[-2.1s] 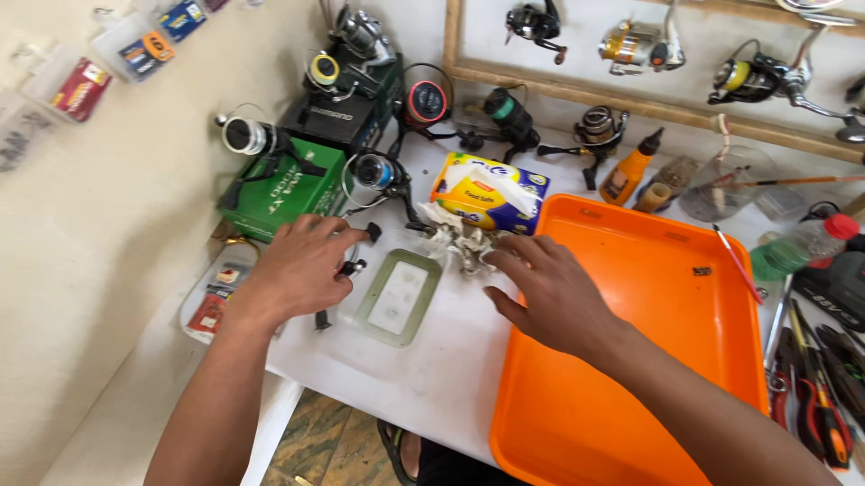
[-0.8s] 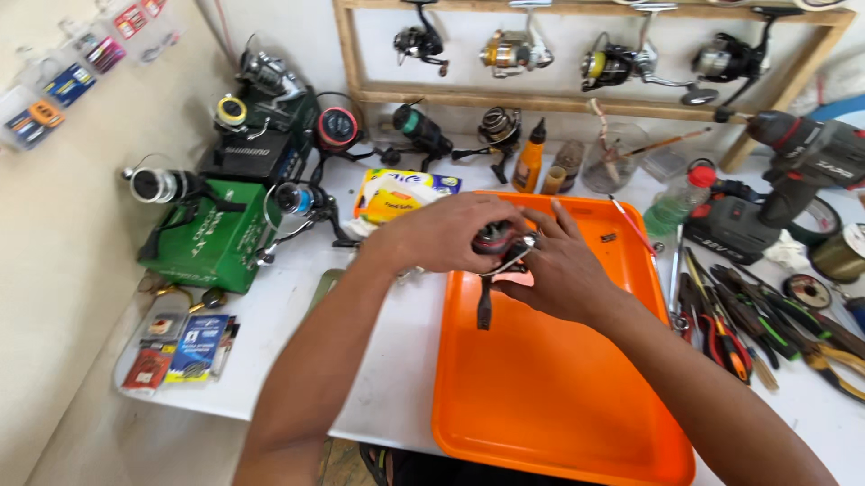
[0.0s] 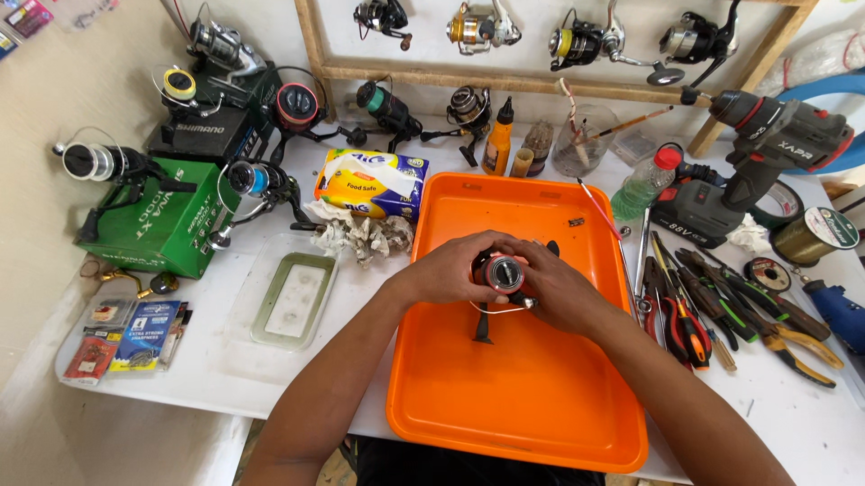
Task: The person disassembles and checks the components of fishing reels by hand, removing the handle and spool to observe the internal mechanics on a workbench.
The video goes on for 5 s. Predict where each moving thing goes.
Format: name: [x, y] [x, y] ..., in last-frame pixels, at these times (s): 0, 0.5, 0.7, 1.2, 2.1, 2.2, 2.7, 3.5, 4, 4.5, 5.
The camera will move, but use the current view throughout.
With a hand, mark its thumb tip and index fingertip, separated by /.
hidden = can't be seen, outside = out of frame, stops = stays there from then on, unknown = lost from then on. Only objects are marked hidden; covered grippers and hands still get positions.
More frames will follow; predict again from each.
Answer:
spinning reel with pink-red spool and silver handle: [501, 277] [480, 260] [486, 253] [501, 244] [475, 243] [478, 244] [486, 242] [487, 248] stops
left hand: [508, 305]/[520, 243] [486, 258]/[486, 222] [457, 207]/[480, 210] [491, 238]/[474, 211] [481, 250]/[483, 229] [483, 247]/[487, 231] [491, 251]/[487, 218] [493, 244]/[506, 220] [498, 247]/[507, 238] [501, 252]/[506, 239] [506, 257]/[508, 243]
right hand: [524, 301]/[507, 267] [510, 298]/[509, 275] [522, 290]/[522, 284] [527, 278]/[520, 286] [499, 290]/[506, 289] [499, 290]/[508, 289] [505, 291]/[516, 288] [493, 304]/[511, 302] [498, 300]/[516, 301] stops

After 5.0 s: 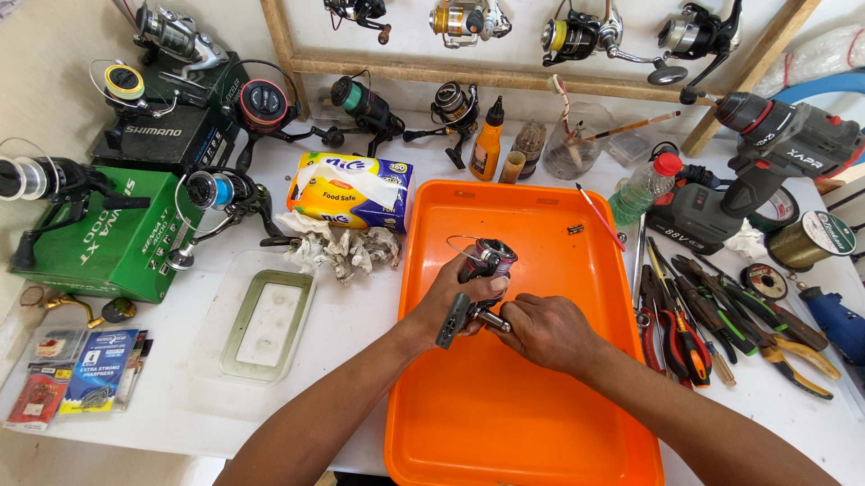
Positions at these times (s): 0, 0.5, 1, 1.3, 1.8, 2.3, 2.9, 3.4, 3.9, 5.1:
spinning reel with pink-red spool and silver handle: [484, 270] [487, 272] [487, 269] [481, 264] [487, 269] [439, 245] [459, 258] [471, 266] [489, 265] [467, 250]
left hand: [502, 279]/[503, 262] [510, 272]/[508, 267] [506, 268]/[500, 267] [507, 289]/[492, 235] [529, 303]/[493, 228] [452, 261]/[458, 231] [446, 245]/[478, 249] [456, 283]/[497, 249] [517, 305]/[475, 221] [480, 266]/[477, 235]
right hand: [498, 326]/[515, 326] [496, 329]/[517, 323] [506, 307]/[524, 310] [506, 318]/[520, 275] [508, 305]/[548, 304] [497, 343]/[500, 333] [510, 325]/[505, 299] [537, 306]/[535, 281] [566, 275]/[533, 275] [528, 347]/[529, 341]

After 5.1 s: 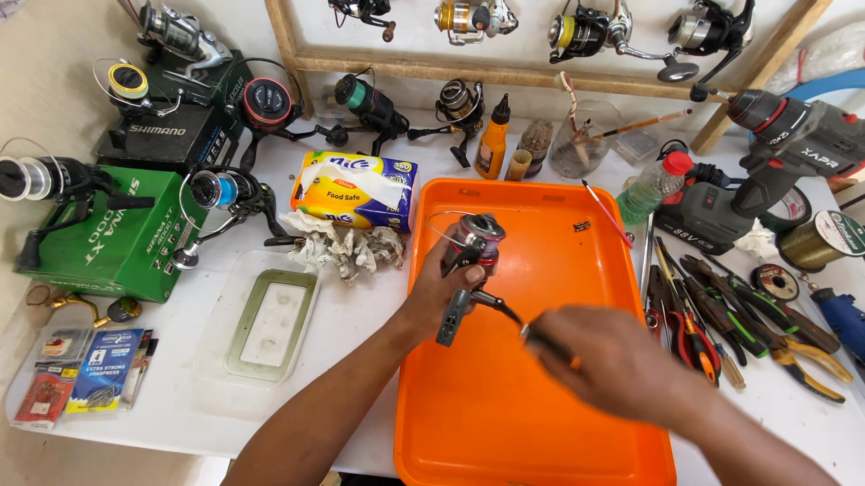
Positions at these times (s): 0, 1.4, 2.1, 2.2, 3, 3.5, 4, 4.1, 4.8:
spinning reel with pink-red spool and silver handle: [473, 251] [515, 249] [506, 246] [508, 237] [497, 244] [497, 244] [496, 249] [499, 254] [504, 244]
left hand: [486, 267]/[484, 236] [460, 247]/[473, 233] [490, 275]/[476, 326] [485, 274]/[473, 325] [478, 262]/[464, 308] [482, 264]/[474, 308] [485, 270]/[468, 310] [488, 272]/[470, 310] [488, 276]/[471, 314]
right hand: [535, 350]/[536, 344] [567, 282]/[558, 291] [566, 272]/[580, 260] [546, 305]/[556, 298] [572, 301]/[565, 288] [554, 336]/[551, 326] [528, 378]/[533, 367] [563, 320]/[563, 311] [565, 287]/[568, 282]

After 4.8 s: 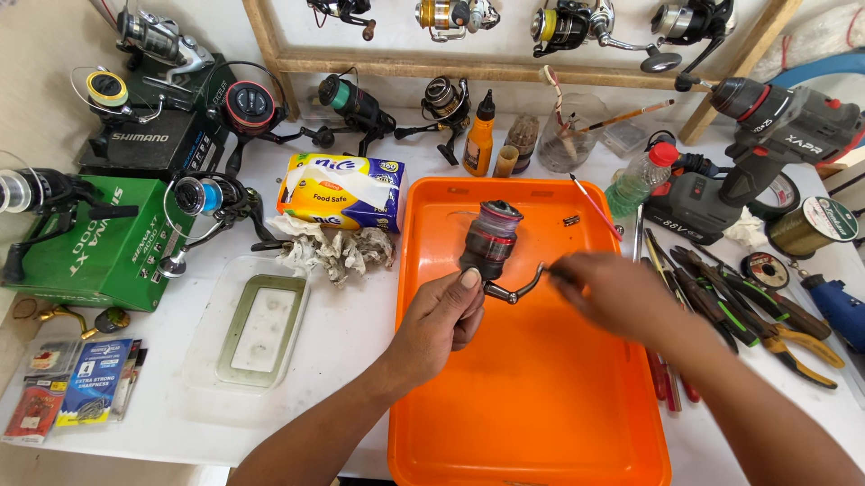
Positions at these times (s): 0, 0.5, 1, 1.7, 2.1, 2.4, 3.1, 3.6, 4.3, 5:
right hand: [554, 285]/[557, 280] [558, 282]/[562, 276] [562, 274]/[567, 270] [523, 360]/[518, 349] [553, 286]/[554, 282] [534, 362]/[534, 360] [515, 361]/[523, 361] [542, 277]/[543, 277] [509, 345]/[523, 346] [526, 325]/[527, 322]

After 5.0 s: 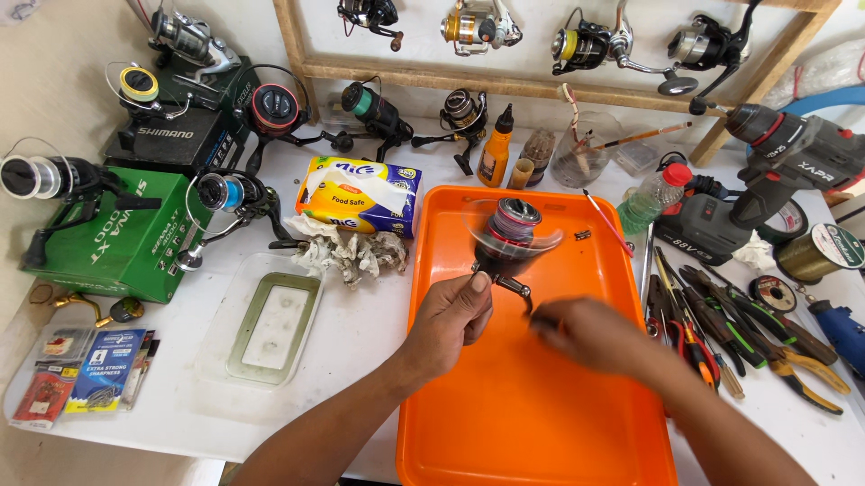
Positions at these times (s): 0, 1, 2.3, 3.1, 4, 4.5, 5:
spinning reel with pink-red spool and silver handle: [506, 240] [515, 239] [487, 226] [111, 262] [149, 283] [163, 287] [194, 279]
clear plastic container with greenish bottom: [274, 325] [274, 325] [274, 325] [274, 325] [304, 322] stops
left hand: [484, 272]/[466, 326] [493, 282]/[472, 323] [476, 274]/[468, 317] [48, 347]/[92, 395] [106, 332]/[104, 373] [135, 342]/[160, 370] [162, 330]/[149, 320]
right hand: [537, 330]/[538, 328] [583, 274]/[582, 283] [506, 348]/[517, 349] [345, 337]/[330, 315] [354, 328]/[358, 325] [348, 334]/[351, 324] [313, 234]/[317, 223]

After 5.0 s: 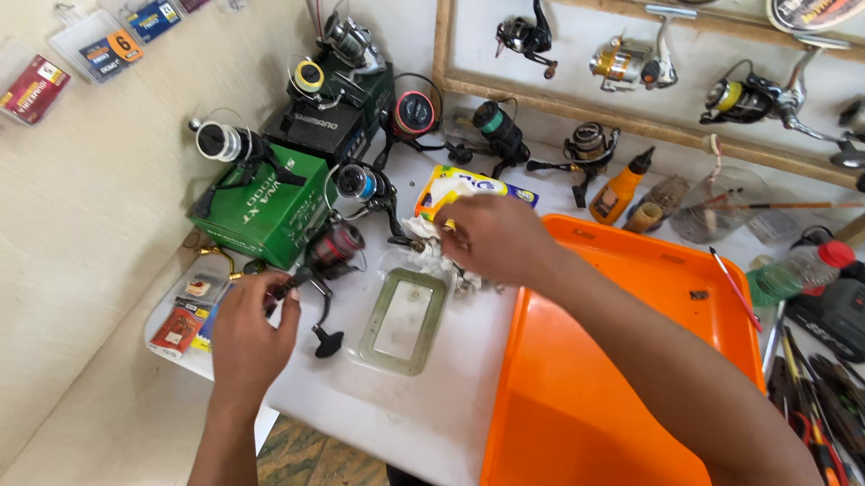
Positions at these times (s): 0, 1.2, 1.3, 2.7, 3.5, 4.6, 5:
spinning reel with pink-red spool and silver handle: [328, 257] hidden hidden [380, 273] stops
large black spinning reel with red-rimmed spool: [416, 115] [413, 108] [414, 100] [720, 327] [663, 308] [637, 282] [643, 299]
left hand: [294, 295]/[287, 284] [387, 230]/[381, 199] [389, 228]/[381, 199] [627, 344]/[651, 301] [634, 355]/[592, 385] [610, 339]/[584, 374] [612, 348]/[589, 384]
right hand: [443, 239]/[448, 229] [411, 128]/[420, 95] [413, 122]/[422, 85] [730, 320]/[734, 266] [753, 370]/[743, 345] [639, 451]/[633, 435] [717, 355]/[712, 348]

